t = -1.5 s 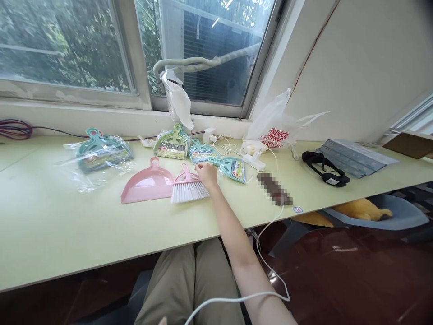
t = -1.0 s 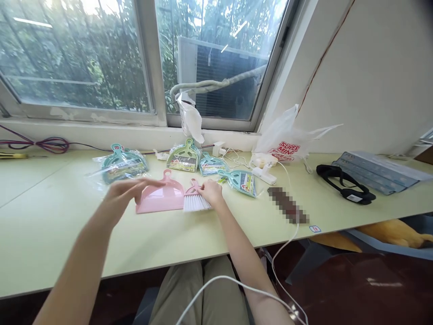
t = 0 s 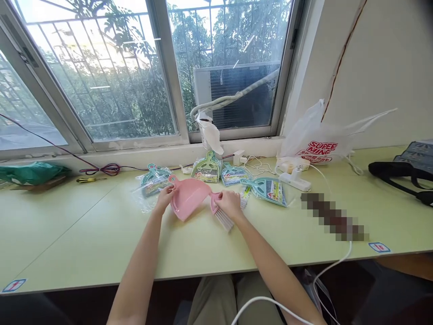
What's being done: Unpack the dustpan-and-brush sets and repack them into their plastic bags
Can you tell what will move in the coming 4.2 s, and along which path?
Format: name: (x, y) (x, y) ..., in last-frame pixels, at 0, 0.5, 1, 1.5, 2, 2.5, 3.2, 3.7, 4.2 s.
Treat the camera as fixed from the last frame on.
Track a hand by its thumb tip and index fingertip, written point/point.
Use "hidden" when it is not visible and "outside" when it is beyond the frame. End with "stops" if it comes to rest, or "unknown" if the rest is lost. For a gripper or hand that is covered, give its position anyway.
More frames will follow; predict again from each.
pink dustpan: (189, 197) (202, 208) (204, 208) (212, 216) (212, 213) (203, 190) stops
pink brush with white bristles: (221, 210) (210, 206) (208, 204) (210, 211) (211, 209) (201, 188) stops
yellow-green printed label card: (245, 194) (245, 194) (245, 194) (245, 194) (245, 194) (248, 194) (233, 195) (232, 198) (227, 193)
left hand: (180, 189)/(178, 187) (202, 192)/(206, 193) (207, 196)/(207, 193) (210, 200)/(205, 201) (209, 201)/(210, 200) (198, 191)/(197, 188) (199, 192)/(196, 186) (198, 193)/(195, 186) (200, 190)/(197, 184)
right hand: (217, 200)/(219, 199) (212, 195)/(216, 193) (214, 190)/(215, 190) (210, 197)/(212, 202) (212, 195)/(212, 197) (237, 196)/(237, 191) (233, 197)/(229, 196) (228, 193)/(227, 185) (225, 185)/(225, 187)

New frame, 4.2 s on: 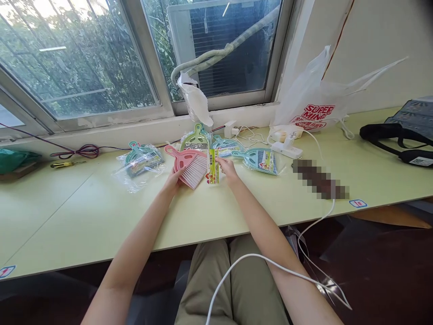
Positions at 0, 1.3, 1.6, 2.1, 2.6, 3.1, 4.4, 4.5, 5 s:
pink dustpan: (189, 166) (194, 165) (193, 164) (193, 164) (194, 164) (196, 165) (205, 160) stops
pink brush with white bristles: (189, 164) (192, 162) (190, 161) (191, 161) (191, 162) (193, 163) (202, 158) stops
yellow-green printed label card: (212, 166) (201, 171) (200, 170) (200, 170) (201, 167) (202, 168) (209, 162) stops
clear plastic bag: (137, 173) (137, 173) (137, 173) (137, 173) (137, 173) (144, 176) (176, 175) (175, 176) (172, 175)
left hand: (187, 166)/(184, 160) (193, 175)/(187, 159) (192, 174)/(185, 158) (192, 173)/(187, 158) (173, 161)/(181, 162) (171, 175)/(171, 167) (184, 182)/(197, 179) (183, 181)/(194, 180) (189, 181)/(190, 176)
right hand: (214, 159)/(214, 161) (210, 166)/(212, 164) (210, 164)/(216, 164) (202, 170)/(202, 171) (204, 169)/(203, 170) (205, 170)/(205, 170) (211, 165)/(212, 165) stops

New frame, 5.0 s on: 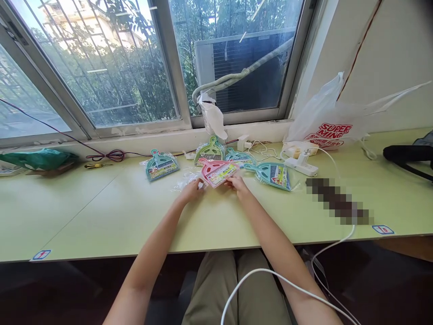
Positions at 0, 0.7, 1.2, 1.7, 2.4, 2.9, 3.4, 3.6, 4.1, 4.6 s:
pink dustpan: (218, 172) (215, 171) (209, 172) (206, 175) (209, 175) (206, 177) (207, 175) (205, 177) (205, 177) (207, 172)
pink brush with white bristles: (215, 170) (212, 169) (205, 170) (203, 173) (207, 173) (203, 175) (204, 174) (202, 177) (203, 175) (204, 169)
yellow-green printed label card: (223, 173) (221, 173) (216, 174) (214, 178) (217, 177) (214, 178) (214, 177) (212, 179) (213, 180) (215, 174)
clear plastic bag: (189, 181) (170, 165) (166, 170) (166, 167) (164, 170) (165, 167) (175, 164) (188, 164) (194, 165) (190, 161)
left hand: (202, 189)/(203, 184) (182, 175)/(186, 169) (178, 176)/(180, 169) (176, 174)/(178, 166) (175, 175)/(178, 166) (174, 174)/(176, 167) (175, 174)/(180, 166) (180, 176)/(187, 167) (189, 176)/(194, 168) (177, 166)/(174, 164)
right hand: (223, 176)/(224, 176) (223, 177)/(224, 176) (217, 176)/(219, 177) (215, 179)/(217, 179) (218, 179)/(218, 179) (214, 180)/(215, 181) (216, 179)/(216, 180) (214, 181)/(215, 181) (213, 181)/(214, 181) (214, 176)/(217, 178)

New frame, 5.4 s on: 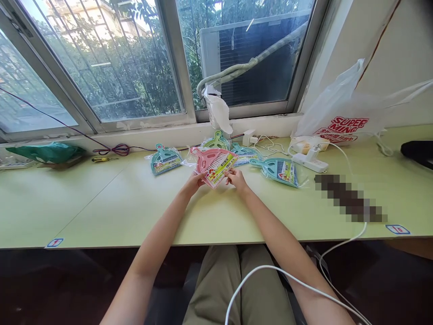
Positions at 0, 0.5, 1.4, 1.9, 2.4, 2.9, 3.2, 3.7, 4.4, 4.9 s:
pink dustpan: (214, 164) (214, 164) (215, 165) (221, 166) (220, 166) (219, 168) (222, 165) (219, 165) (223, 166) (223, 167)
pink brush with white bristles: (212, 162) (212, 161) (212, 162) (219, 162) (218, 163) (218, 164) (220, 162) (217, 161) (221, 162) (221, 163)
yellow-green printed label card: (222, 168) (222, 168) (222, 170) (227, 174) (225, 175) (226, 176) (227, 173) (223, 173) (227, 174) (227, 175)
clear plastic bag: (198, 159) (200, 158) (201, 157) (207, 155) (205, 156) (206, 159) (208, 159) (209, 160) (214, 162) (214, 163)
left hand: (209, 172)/(210, 167) (208, 170)/(208, 160) (211, 176)/(210, 164) (216, 178)/(213, 164) (205, 165)/(210, 160) (213, 170)/(212, 164) (218, 174)/(219, 167) (215, 176)/(214, 166) (217, 178)/(218, 171) (218, 179)/(219, 172)
right hand: (220, 170)/(223, 171) (221, 170)/(224, 172) (226, 166)/(228, 163) (228, 167)/(232, 165) (227, 167)/(229, 165) (227, 168)/(231, 164) (229, 166)/(232, 163) (227, 163)/(227, 164) (231, 172)/(230, 167) (230, 173)/(229, 166)

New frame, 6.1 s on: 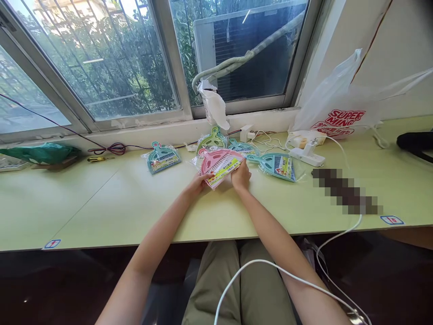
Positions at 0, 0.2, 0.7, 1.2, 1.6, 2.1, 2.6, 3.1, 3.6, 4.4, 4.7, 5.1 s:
pink dustpan: (219, 165) (214, 164) (216, 166) (219, 167) (212, 163) (209, 162) (208, 161) (211, 162) (215, 163) stops
pink brush with white bristles: (216, 162) (212, 162) (214, 163) (217, 163) (210, 160) (207, 159) (205, 159) (208, 160) (212, 161) stops
yellow-green printed label card: (223, 172) (220, 170) (221, 173) (223, 174) (218, 169) (215, 166) (214, 165) (217, 167) (222, 168) stops
left hand: (214, 176)/(214, 167) (212, 174)/(213, 166) (212, 175)/(212, 167) (213, 176)/(213, 167) (209, 173)/(208, 164) (208, 171)/(206, 164) (207, 171)/(205, 164) (209, 171)/(209, 165) (214, 174)/(212, 163) (214, 176)/(213, 170) (215, 177)/(213, 169) (217, 175)/(218, 170)
right hand: (234, 168)/(235, 162) (233, 166)/(232, 166) (235, 166)/(238, 159) (239, 164)/(234, 164) (237, 154)/(231, 163) (223, 160)/(227, 160) (220, 163)/(229, 157) (219, 166)/(219, 164) (224, 168)/(227, 161) (226, 170)/(227, 161) (225, 168)/(227, 162) (226, 165)/(229, 161)

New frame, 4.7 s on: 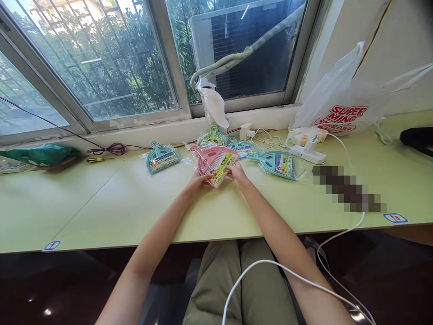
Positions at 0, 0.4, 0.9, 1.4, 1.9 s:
pink dustpan: (216, 163) (217, 162) (218, 159) stops
pink brush with white bristles: (213, 161) (215, 159) (216, 157) stops
left hand: (214, 176)/(213, 169) (217, 174)/(218, 169) (208, 164)/(211, 162) (224, 176)/(223, 167) (219, 171)/(217, 165)

